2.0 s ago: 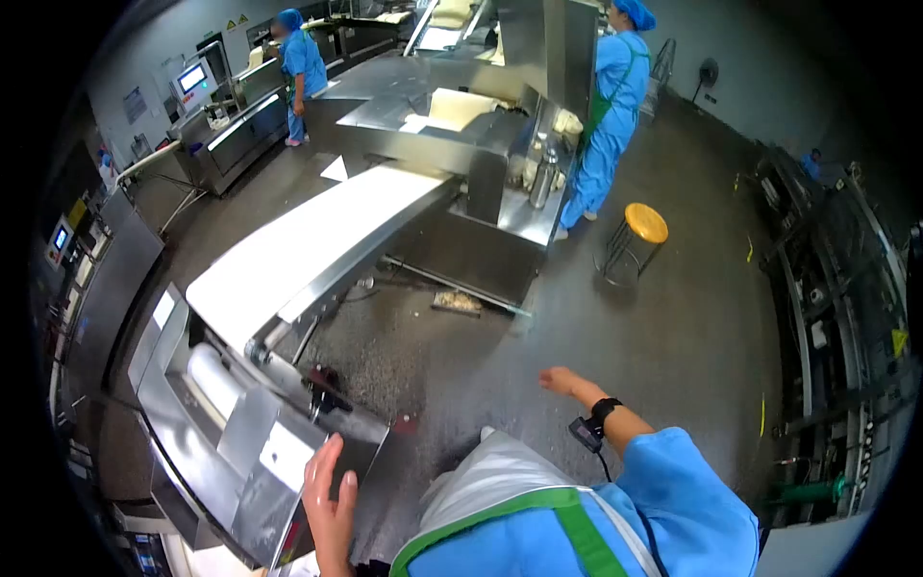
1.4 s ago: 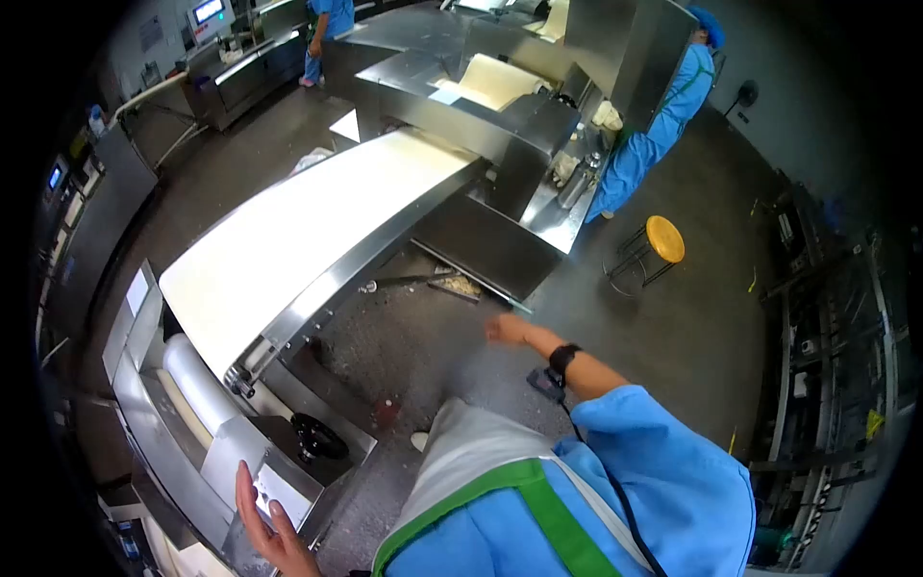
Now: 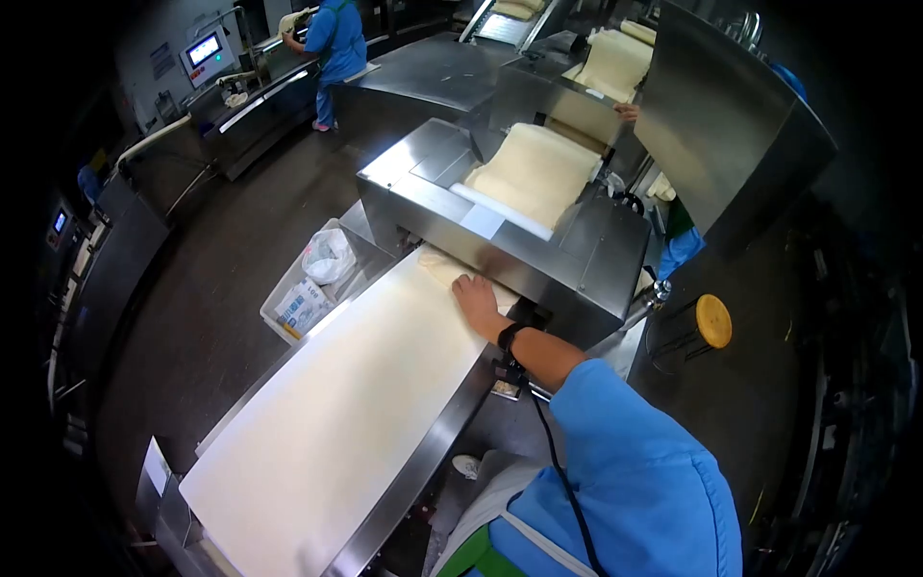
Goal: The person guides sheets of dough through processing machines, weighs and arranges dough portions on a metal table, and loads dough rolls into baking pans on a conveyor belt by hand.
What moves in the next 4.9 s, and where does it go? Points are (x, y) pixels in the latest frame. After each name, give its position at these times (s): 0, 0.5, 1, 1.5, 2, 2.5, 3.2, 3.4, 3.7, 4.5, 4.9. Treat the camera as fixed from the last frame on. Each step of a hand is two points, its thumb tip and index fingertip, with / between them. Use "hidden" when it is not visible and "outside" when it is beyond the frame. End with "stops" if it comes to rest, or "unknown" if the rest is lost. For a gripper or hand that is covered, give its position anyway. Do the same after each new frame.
wide pale dough sheet: (462, 284) (456, 287) (449, 289) (450, 293) (442, 294) (437, 302) (430, 311) (429, 314) (426, 314) (414, 340) (412, 343)

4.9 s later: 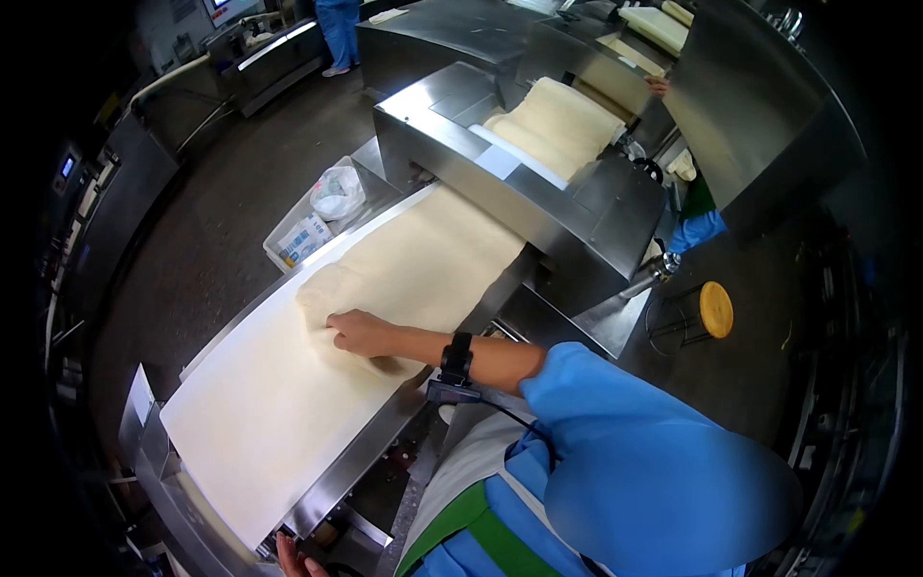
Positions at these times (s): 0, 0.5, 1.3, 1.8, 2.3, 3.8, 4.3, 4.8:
wide pale dough sheet: (411, 271) (401, 280) (368, 309) (374, 305) (392, 290) (329, 374) (305, 399) (281, 423)
left hand: (306, 561)/(282, 542) (310, 561)/(286, 542) (313, 575)/(289, 557) (309, 573)/(284, 553) (310, 553)/(289, 534) outside unknown
right hand: (339, 337)/(332, 328) (325, 355)/(318, 346) (306, 362)/(294, 366) (315, 351)/(300, 348) (298, 375)/(287, 377) (265, 420)/(237, 407) unknown

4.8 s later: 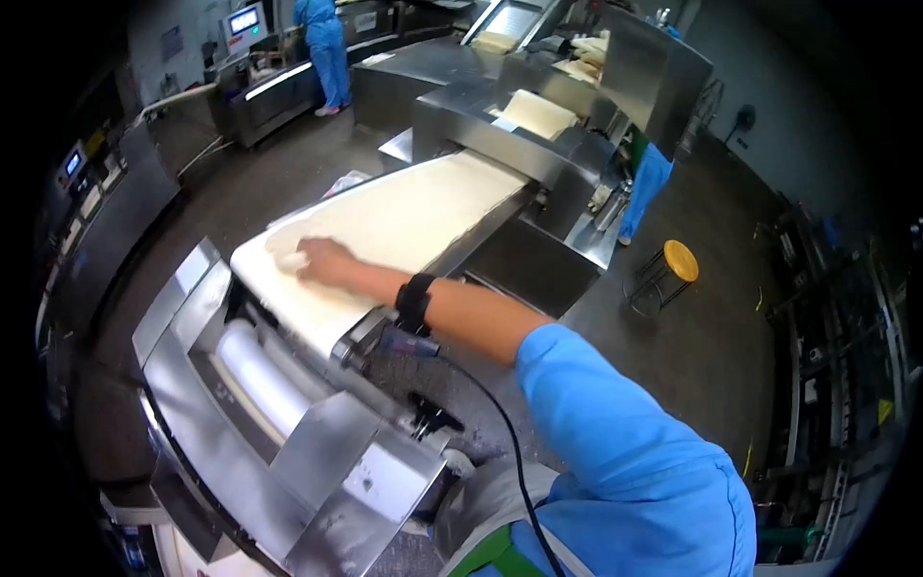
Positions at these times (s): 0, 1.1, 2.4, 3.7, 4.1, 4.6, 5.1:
wide pale dough sheet: (389, 224) (352, 243) (295, 306) (288, 311) (253, 346) (281, 323) (313, 284)
left hand: outside (246, 302)/(253, 275) (236, 365)/(234, 369) (207, 576)/(192, 552) outside outside/(192, 545) (231, 286)/(259, 295)
right hand: (295, 279)/(299, 250) (285, 315)/(293, 284) (284, 406)/(272, 400) (242, 356)/(253, 314) (202, 364)/(225, 356) (259, 369)/(287, 357) (414, 288)/(387, 289)

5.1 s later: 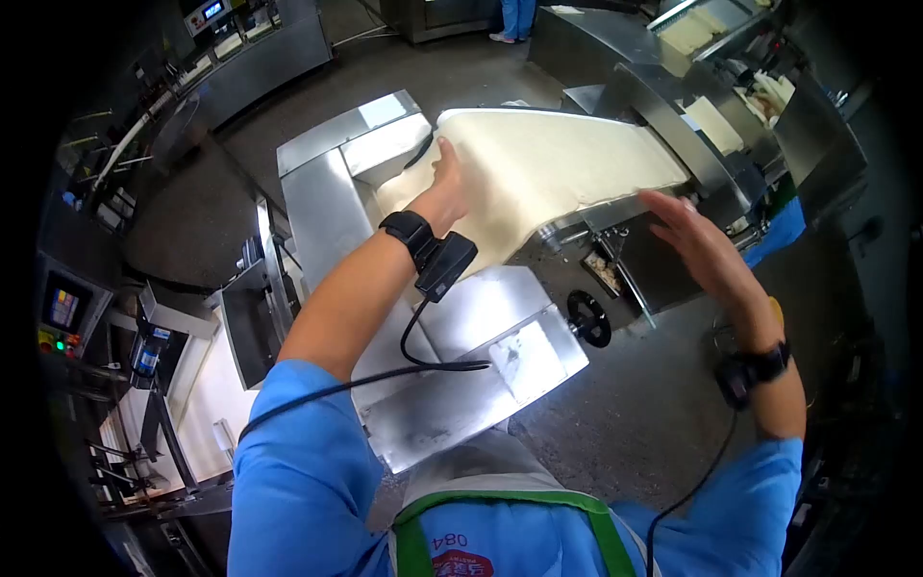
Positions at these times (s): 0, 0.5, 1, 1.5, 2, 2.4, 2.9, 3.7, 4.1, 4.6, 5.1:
wide pale dough sheet: (519, 170) (538, 168) (535, 170) (525, 165) (476, 184) stops
rolled dough log with tapered end: hidden hidden hidden hidden hidden hidden hidden (171, 450) (174, 450) (169, 458) (161, 465)
left hand: (443, 136)/(453, 158) (467, 148)/(497, 163) (474, 163)/(491, 190) (447, 130)/(476, 140) (209, 448)/(250, 384) outside outside outside unknown
right hand: (687, 200)/(645, 195) (734, 234)/(702, 224) (718, 229)/(679, 215) (737, 340)/(704, 312) (468, 513)/(431, 445) (245, 491)/(250, 477) (224, 530)/(223, 518) (178, 460)/(176, 448) (180, 450)/(180, 446) (181, 466)/(177, 460) (177, 475)/(171, 470)

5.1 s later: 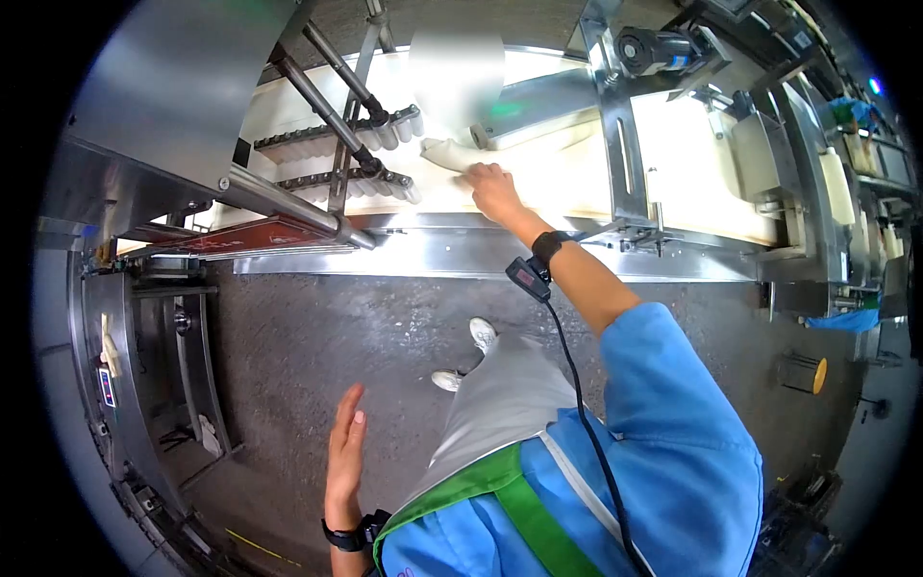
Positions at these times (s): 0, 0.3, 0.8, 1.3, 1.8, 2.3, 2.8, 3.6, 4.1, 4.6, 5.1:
rolled dough log with tapered end: (464, 157) (437, 162) (433, 172) (433, 172) (433, 172) (433, 172) (433, 172) (433, 172) (304, 203) (289, 210) (217, 216)
left hand: (361, 413)/(359, 390) (359, 421)/(358, 397) (337, 429)/(338, 405) (237, 464)/(239, 438) (173, 444)/(169, 423) (120, 377)/(117, 359) (106, 300)/(108, 282) (117, 264)/(121, 252) (118, 249)/(123, 237) (121, 246)/(126, 234) (142, 235)/(139, 210)
right hand: (481, 189)/(464, 177) (474, 177)/(460, 154) (487, 223)/(479, 210) (399, 322)/(402, 314) (280, 365)/(283, 352) (183, 328)/(189, 313) (174, 283)/(181, 272) (168, 282)/(177, 269) (181, 231)/(188, 215) (190, 219)/(194, 200) (144, 229)/(146, 215)

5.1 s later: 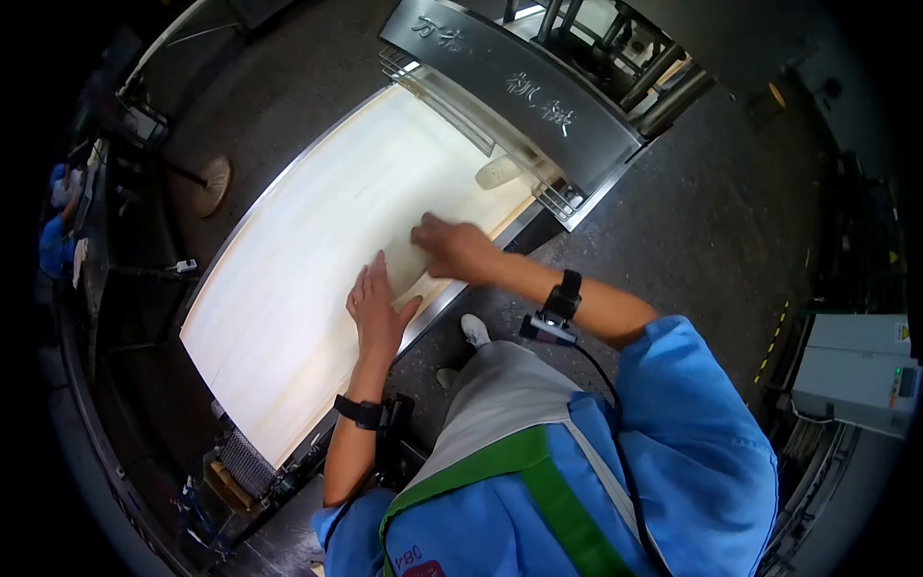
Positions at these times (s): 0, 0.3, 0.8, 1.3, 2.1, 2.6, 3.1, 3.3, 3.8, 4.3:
rolled dough log with tapered end: (405, 265) (360, 303) (326, 364) (301, 351) (314, 362) (348, 404) (372, 520) outside outside outside
rolled dough log: (499, 172) (489, 187) (465, 210) (413, 255) (309, 450) (323, 450) outside outside outside outside
long rolled dough log: hidden hidden hidden (501, 187) (501, 187) (475, 210) (456, 227) (452, 224) (426, 262) (429, 255)
left hand: (409, 297)/(379, 257) (357, 297)/(360, 294) (309, 358)/(319, 347) (311, 361)/(300, 348) (349, 413)/(332, 385) (350, 450)/(320, 419) (377, 548)/(345, 546) outside outside outside
right hand: (433, 263)/(420, 238) (491, 222)/(480, 188) (500, 190)/(493, 163) (450, 235)/(446, 208) (310, 450)/(308, 416) (345, 426)/(306, 411) (450, 215)/(429, 187) (439, 213)/(428, 182) (414, 251)/(404, 215) (472, 250)/(463, 234)

